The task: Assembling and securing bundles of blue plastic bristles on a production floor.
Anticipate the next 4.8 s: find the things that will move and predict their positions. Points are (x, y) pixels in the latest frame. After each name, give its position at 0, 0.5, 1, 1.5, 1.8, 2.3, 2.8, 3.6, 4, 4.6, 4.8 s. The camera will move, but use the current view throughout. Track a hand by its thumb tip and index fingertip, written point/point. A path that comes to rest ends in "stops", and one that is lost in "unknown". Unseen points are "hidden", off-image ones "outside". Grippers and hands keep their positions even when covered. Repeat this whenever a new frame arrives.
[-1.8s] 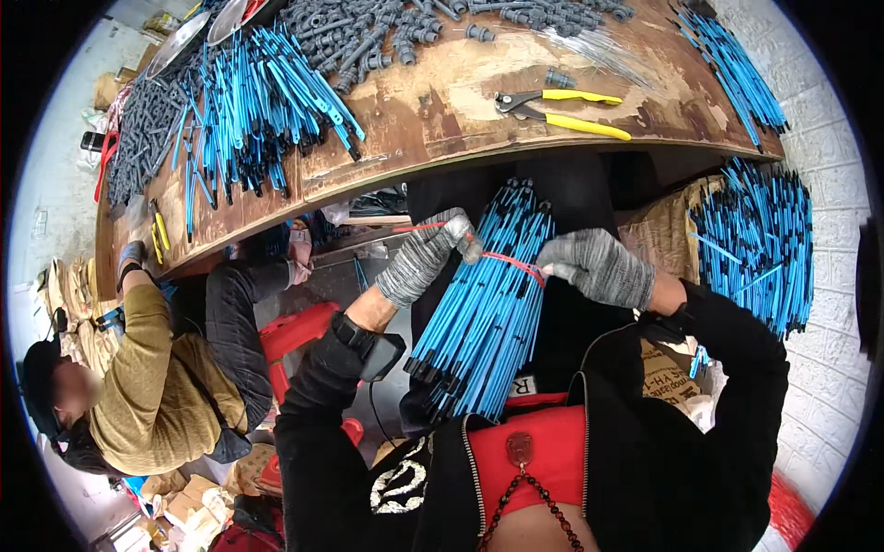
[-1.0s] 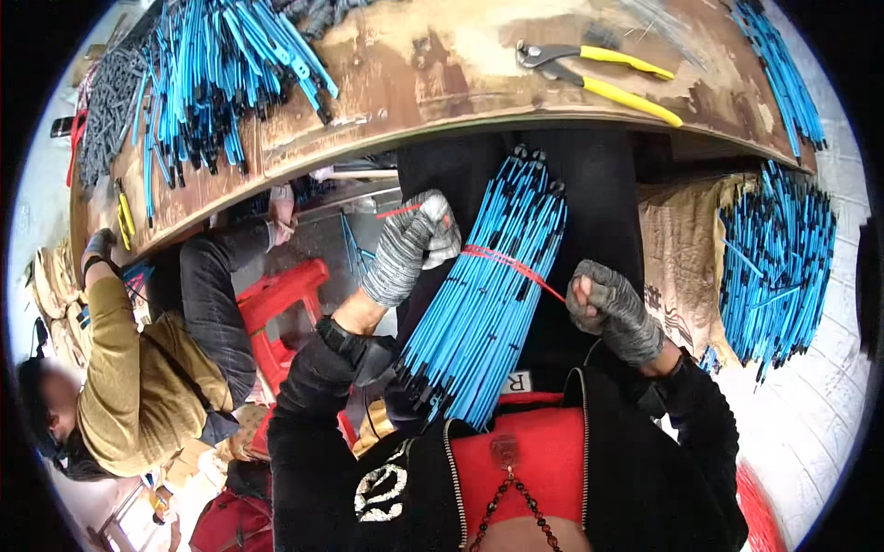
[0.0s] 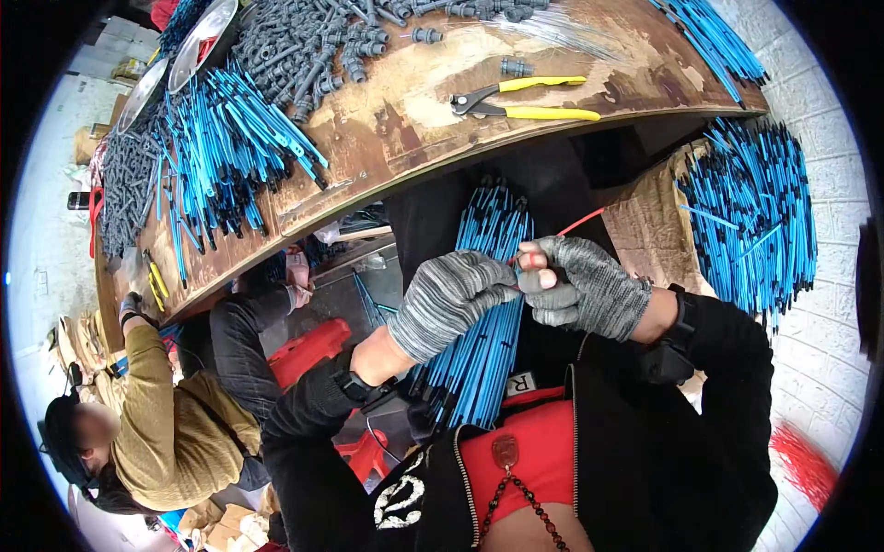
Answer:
large bundle of blue rods with black tips: (481, 324) (481, 324) (481, 324) (481, 324) (481, 324) (481, 324) (481, 324) (469, 315) (372, 295) (189, 59) (227, 62)
red plastic tie string: (522, 262) (500, 278) (497, 272) (497, 272) (491, 269) (490, 272) (474, 270) (444, 287) (477, 324) (318, 143) (351, 128)
left hand: (512, 296)/(506, 284) (481, 282)/(472, 272) (474, 254)/(475, 246) (466, 263)/(458, 252) (465, 255)/(457, 248) (456, 302)/(456, 294) (449, 300)/(453, 294) (414, 322)/(421, 306) (320, 327)/(322, 291) (339, 147)/(242, 95) (334, 148)/(266, 114)
right hand: (531, 239)/(534, 266) (550, 304)/(545, 289) (501, 254)/(493, 246) (518, 244)/(510, 231) (494, 250)/(477, 234) (483, 261)/(464, 260) (478, 255)/(470, 244) (501, 307)/(459, 299) (465, 336)/(406, 207) (317, 140)/outside (333, 152)/outside

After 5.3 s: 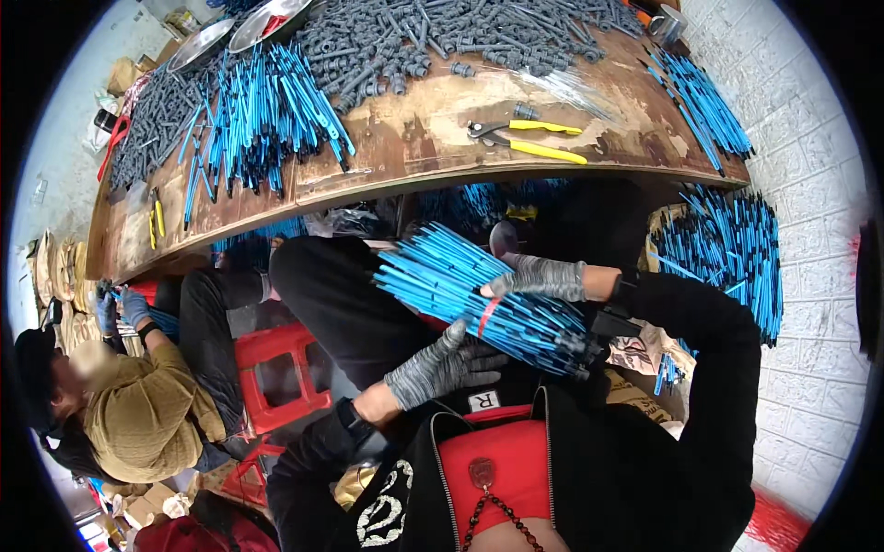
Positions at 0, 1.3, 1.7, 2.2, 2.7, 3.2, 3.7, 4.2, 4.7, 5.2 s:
left hand: (459, 323)/(488, 323) (442, 310)/(455, 300) (502, 216)/(511, 206) (478, 134)/(494, 119) (427, 110)/(437, 93) (412, 74)/(419, 60) (122, 160)/(112, 127) unknown
right hand: (490, 294)/(480, 279) (454, 318)/(453, 305) (491, 335)/(480, 319) (485, 359)/(473, 336) (491, 302)/(475, 283) (563, 214)/(543, 214) (331, 329)/(307, 267) (317, 392)/(246, 341) (288, 327)/(262, 271) (362, 298)/(334, 287)

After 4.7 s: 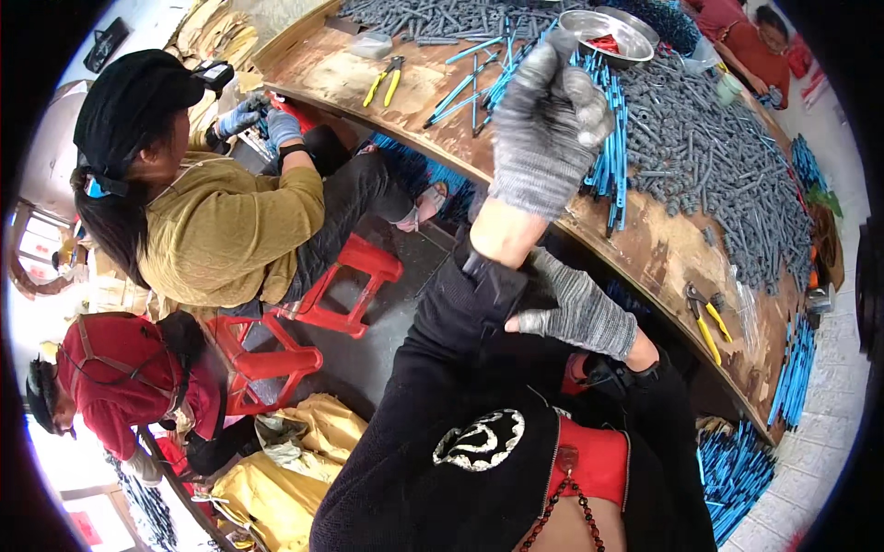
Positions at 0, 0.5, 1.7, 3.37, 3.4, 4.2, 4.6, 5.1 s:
left hand: (534, 42)/(563, 30) (633, 105)/(669, 121) (544, 80)/(575, 69) (512, 118)/(517, 79) (512, 118)/(518, 79) (573, 123)/(613, 112) (670, 363)/(673, 366) (689, 369)/(702, 357)
right hand: (512, 326)/(510, 257) (588, 357)/(578, 335) (575, 309)/(563, 286) (538, 311)/(523, 290) (539, 311)/(524, 290) (696, 298)/(693, 280) (764, 262)/(769, 251) (777, 260)/(770, 246)

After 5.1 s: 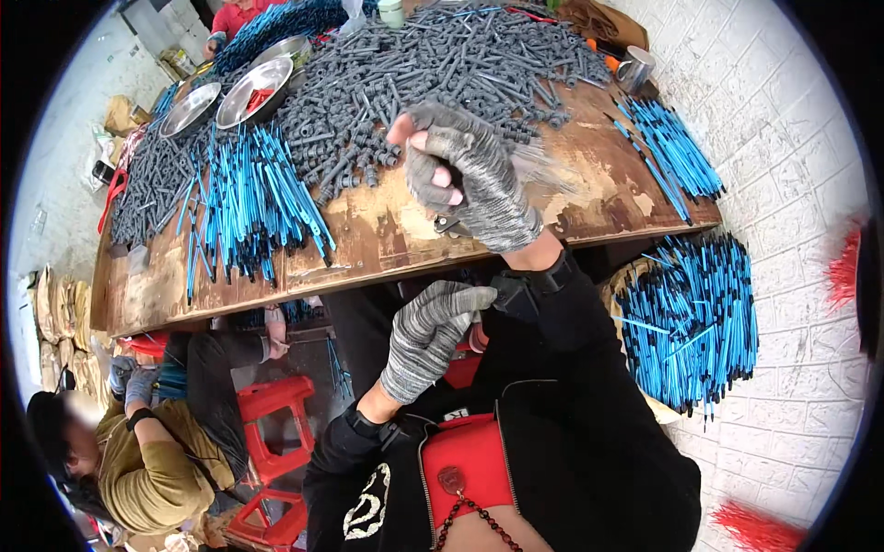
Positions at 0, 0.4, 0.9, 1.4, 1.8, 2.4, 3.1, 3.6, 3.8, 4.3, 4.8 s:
small bunch of blue rods with black tips: (668, 149) (668, 149) (668, 149) (658, 156) (641, 149) (655, 148) (655, 148) (655, 148) (655, 148) (655, 148) (646, 153)
left hand: (468, 314)/(476, 289) (509, 332)/(524, 316) (445, 331)/(456, 323) (418, 325)/(425, 320) (444, 321)/(450, 315) (436, 339)/(445, 330) (613, 205)/(608, 153) (635, 224)/(639, 176) (628, 222)/(633, 176) (630, 214)/(634, 171) (545, 355)/(560, 346)
right hand: (420, 136)/(397, 139) (558, 129)/(553, 119) (655, 198)/(657, 196) (662, 143)/(678, 147) (655, 140)/(663, 138) (582, 60)/(571, 57) (617, 54)/(613, 54) (637, 76)/(627, 77) (636, 79)/(628, 81) (629, 79)/(620, 83) (625, 133)/(626, 132)

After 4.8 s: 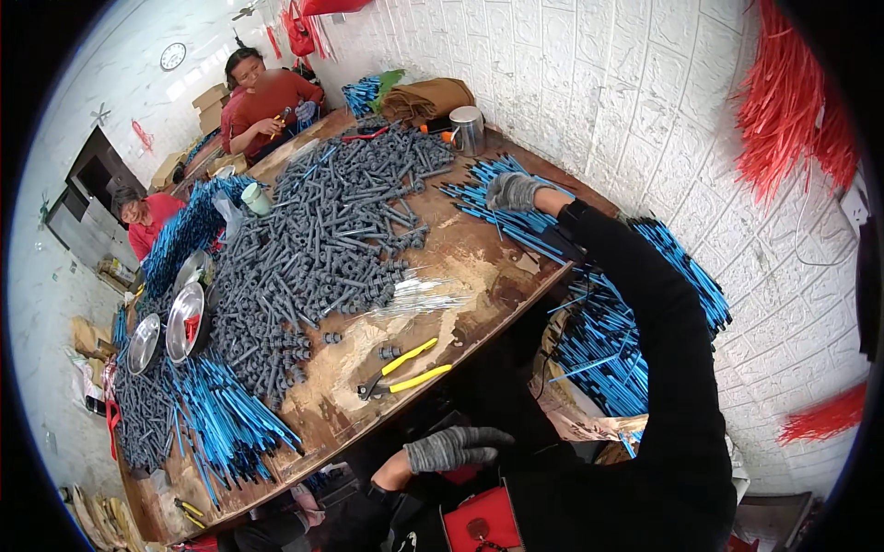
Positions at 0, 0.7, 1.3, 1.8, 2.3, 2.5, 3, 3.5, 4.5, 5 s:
small bunch of blue rods with black tips: (508, 210) (497, 210) (497, 218) (511, 190) (381, 444) (387, 432) (384, 426) (368, 429) (397, 417) (379, 437)
left hand: (495, 449)/(510, 431) (469, 450)/(482, 436) (460, 458)/(471, 445) (461, 458)/(473, 445) (352, 389)/(344, 366) (358, 397)/(361, 379) (385, 436)/(396, 425) (330, 395)/(330, 371) (377, 394)/(383, 378) (359, 402)/(362, 391)
right hand: (486, 198)/(488, 195) (488, 188)/(492, 168) (489, 200)/(492, 195) (507, 156)/(511, 151) (391, 403)/(395, 384) (397, 404)/(401, 396) (470, 207)/(481, 199) (415, 125)/(416, 128) (515, 166)/(518, 161) (389, 386)/(401, 389)

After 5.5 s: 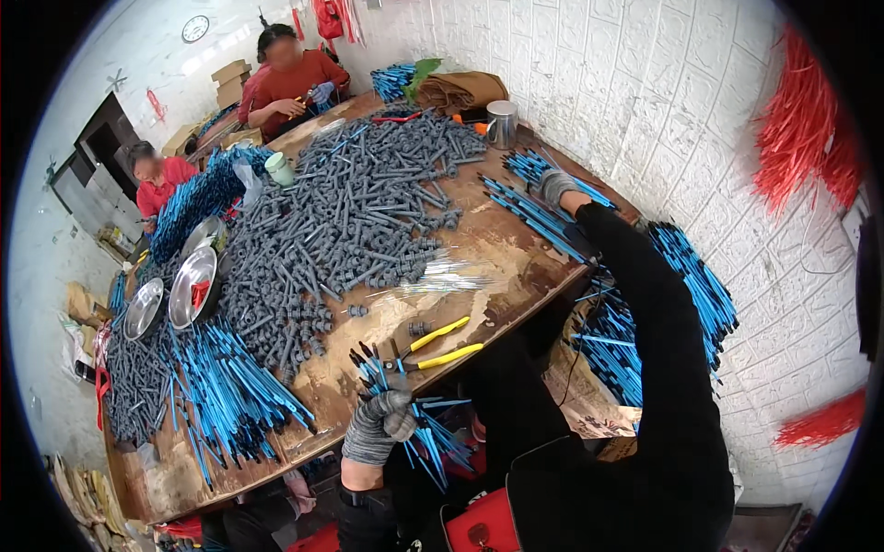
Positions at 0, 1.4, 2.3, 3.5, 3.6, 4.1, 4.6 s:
small bunch of blue rods with black tips: (407, 414) (424, 389) (427, 406) (449, 420) (422, 414) (371, 390) (393, 474)
left hand: (387, 397)/(394, 386) (406, 357)/(404, 345) (414, 385)/(417, 369) (418, 421)/(425, 394) (414, 404)/(418, 381) (357, 365)/(343, 346) (376, 447)/(366, 422)
right hand: (535, 171)/(537, 168) (439, 348)/(434, 358) (535, 207)/(540, 200) (539, 189)/(539, 188) (533, 190)/(532, 188) (486, 268)/(476, 267) (434, 380)/(420, 360)

